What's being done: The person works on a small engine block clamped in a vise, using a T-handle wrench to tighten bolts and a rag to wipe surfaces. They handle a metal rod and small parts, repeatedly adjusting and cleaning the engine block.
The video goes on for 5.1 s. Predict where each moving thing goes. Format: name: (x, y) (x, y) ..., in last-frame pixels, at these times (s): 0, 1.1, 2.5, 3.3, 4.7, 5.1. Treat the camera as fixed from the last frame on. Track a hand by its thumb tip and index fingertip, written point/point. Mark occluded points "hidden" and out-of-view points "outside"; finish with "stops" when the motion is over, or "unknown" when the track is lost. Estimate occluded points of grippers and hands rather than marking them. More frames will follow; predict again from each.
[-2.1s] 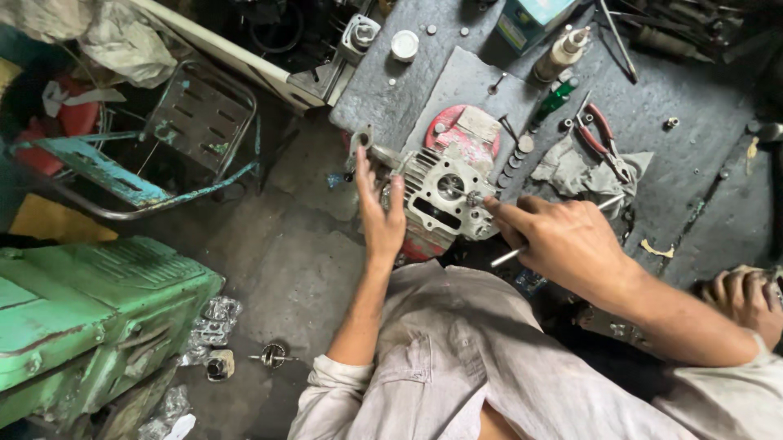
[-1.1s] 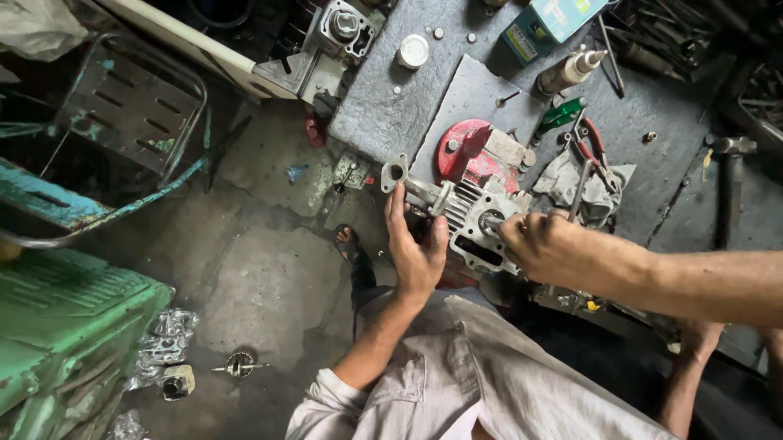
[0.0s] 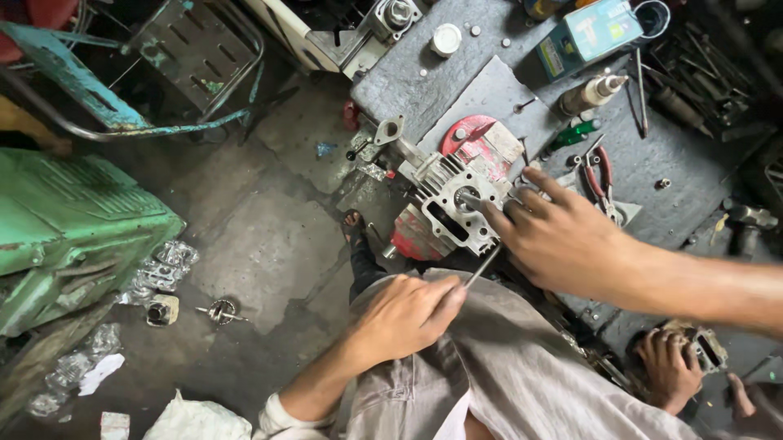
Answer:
steel T-handle wrench: (499, 221) (497, 222) (495, 210) (497, 225) (498, 216) (482, 202)
left hand: (461, 293)/(455, 295) (506, 226)/(459, 229) (510, 235)/(466, 241) (585, 152)/(567, 141) (593, 182)/(549, 199) (494, 230)/(472, 236)
right hand: (516, 238)/(489, 193) (618, 212)/(639, 171) (586, 211)/(606, 153) (492, 219)/(485, 213) (491, 198)/(481, 190) (557, 209)/(554, 159)

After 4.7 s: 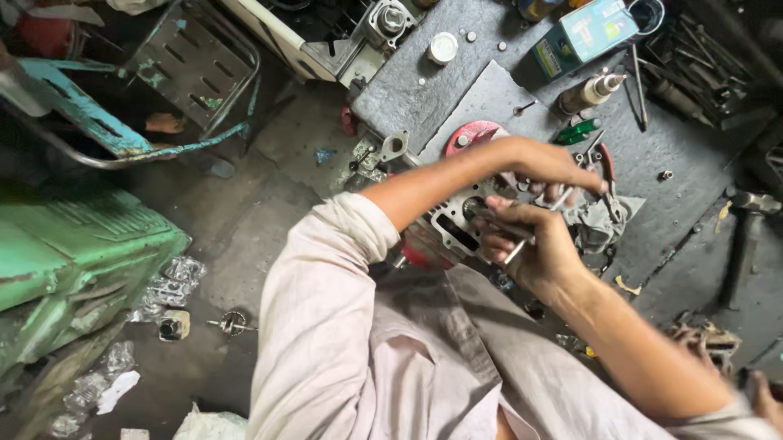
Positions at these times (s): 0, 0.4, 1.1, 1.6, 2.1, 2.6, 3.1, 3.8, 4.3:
steel T-handle wrench: (511, 225) (497, 216) (511, 239) (647, 306) (689, 232) (517, 247) (492, 234) (500, 225) (495, 215)
left hand: (607, 188)/(561, 203) (511, 245)/(488, 249) (593, 156)/(566, 132) (548, 105)/(548, 97) (342, 225)/(347, 225) (355, 233)/(358, 232) (482, 308)/(476, 294) (588, 179)/(580, 164) (509, 244)/(477, 240)
right hand: (505, 210)/(493, 200) (576, 222)/(570, 172) (506, 235)/(500, 221) (750, 393)/(703, 366) (635, 249)/(650, 221) (516, 253)/(504, 225) (517, 232)/(473, 211) (490, 240)/(476, 219) (589, 217)/(591, 159)

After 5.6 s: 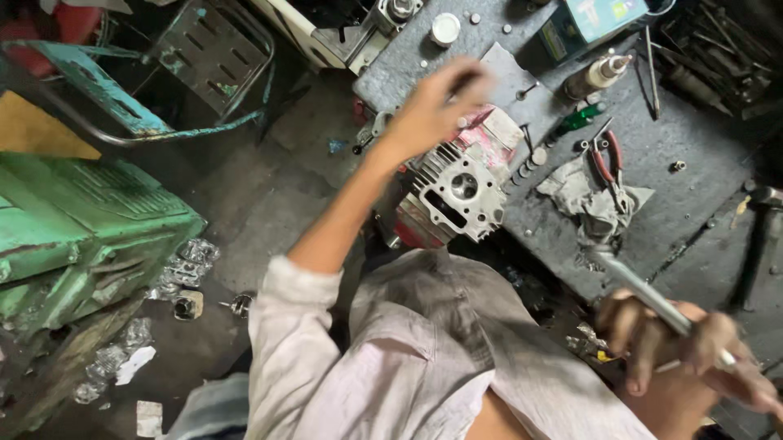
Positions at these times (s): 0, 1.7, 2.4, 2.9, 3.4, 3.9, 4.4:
steel T-handle wrench: (663, 308) (715, 147) stops
grey cloth rag: (592, 197) (697, 271) (507, 272) (485, 275) (524, 280) (499, 291) (513, 313)
left hand: (486, 96)/(490, 87) (357, 186)/(359, 186) (345, 173)/(347, 172) (458, 275)/(457, 254) (451, 267)/(448, 246) (485, 297)/(480, 283) (448, 285)/(444, 286)
right hand: (746, 386)/(687, 355) (718, 286)/(754, 253) (527, 306)/(539, 263) (490, 281)/(497, 257) (560, 263)/(555, 238) (494, 310)/(501, 254) (574, 346)/(559, 331)

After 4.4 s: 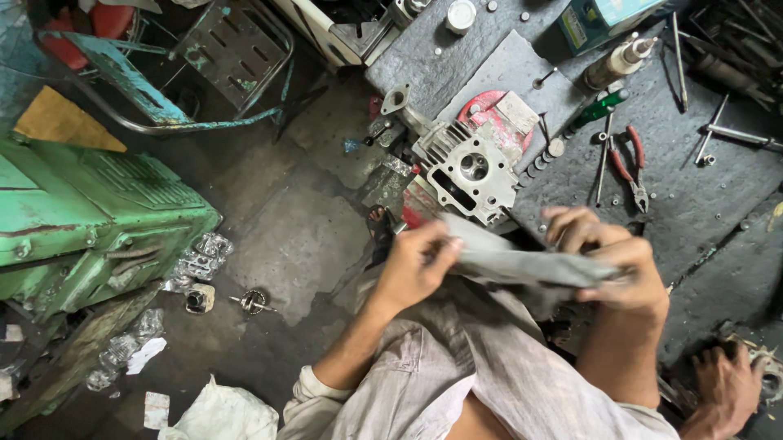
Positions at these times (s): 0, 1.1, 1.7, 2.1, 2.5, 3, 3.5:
grey cloth rag: (524, 264) (590, 138) (589, 145) (481, 146) (518, 137) (549, 122) (501, 137)
left hand: (459, 242)/(455, 245) (444, 248)/(447, 252) (448, 245)/(451, 247) (457, 242)/(458, 244) (446, 244)/(448, 247) (451, 245)/(454, 249) (460, 243)/(463, 247)
right hand: (585, 293)/(571, 280) (616, 129)/(607, 106) (617, 122)/(608, 114) (488, 191)/(461, 140) (532, 189)/(513, 148) (551, 165)/(547, 125) (520, 187)/(476, 149)

